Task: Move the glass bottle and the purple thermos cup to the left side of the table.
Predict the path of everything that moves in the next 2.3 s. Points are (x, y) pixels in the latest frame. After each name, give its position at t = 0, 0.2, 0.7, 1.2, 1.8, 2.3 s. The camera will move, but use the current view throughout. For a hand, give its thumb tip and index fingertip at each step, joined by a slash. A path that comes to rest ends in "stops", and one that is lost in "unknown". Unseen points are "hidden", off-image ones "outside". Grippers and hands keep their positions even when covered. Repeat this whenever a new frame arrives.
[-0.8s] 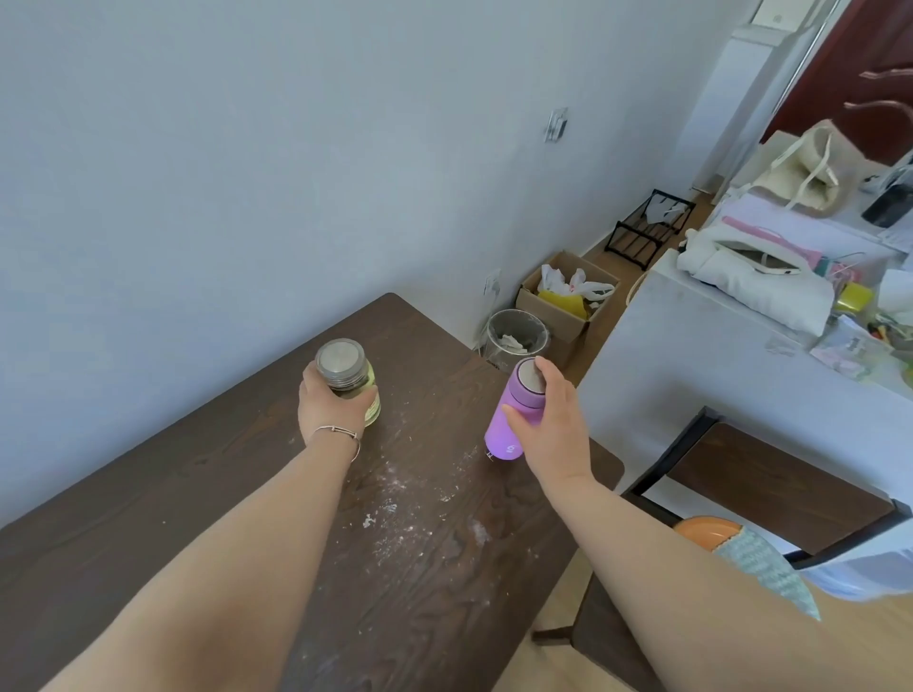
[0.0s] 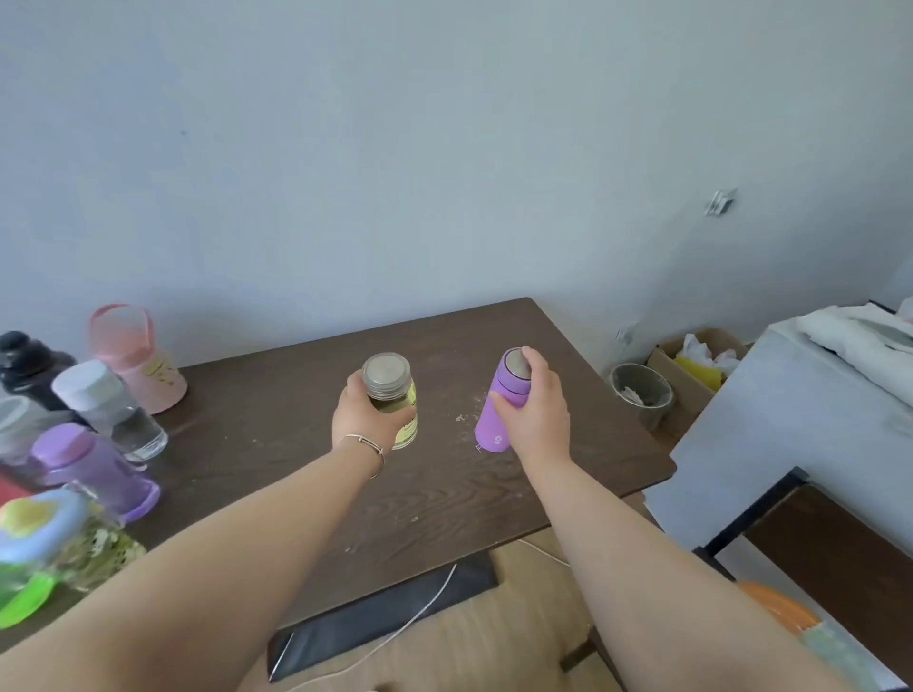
glass bottle with metal lid: (391, 401) (344, 422) (184, 531) outside outside outside
purple thermos cup: (504, 399) (473, 416) (317, 504) (72, 621) outside outside
left hand: (413, 407)/(373, 376) (370, 428)/(328, 397) (211, 543)/(169, 497) outside outside outside
right hand: (498, 395)/(524, 351) (468, 411)/(491, 363) (310, 496)/(335, 439) (64, 617)/(95, 540) outside/(4, 571) outside/(6, 576)

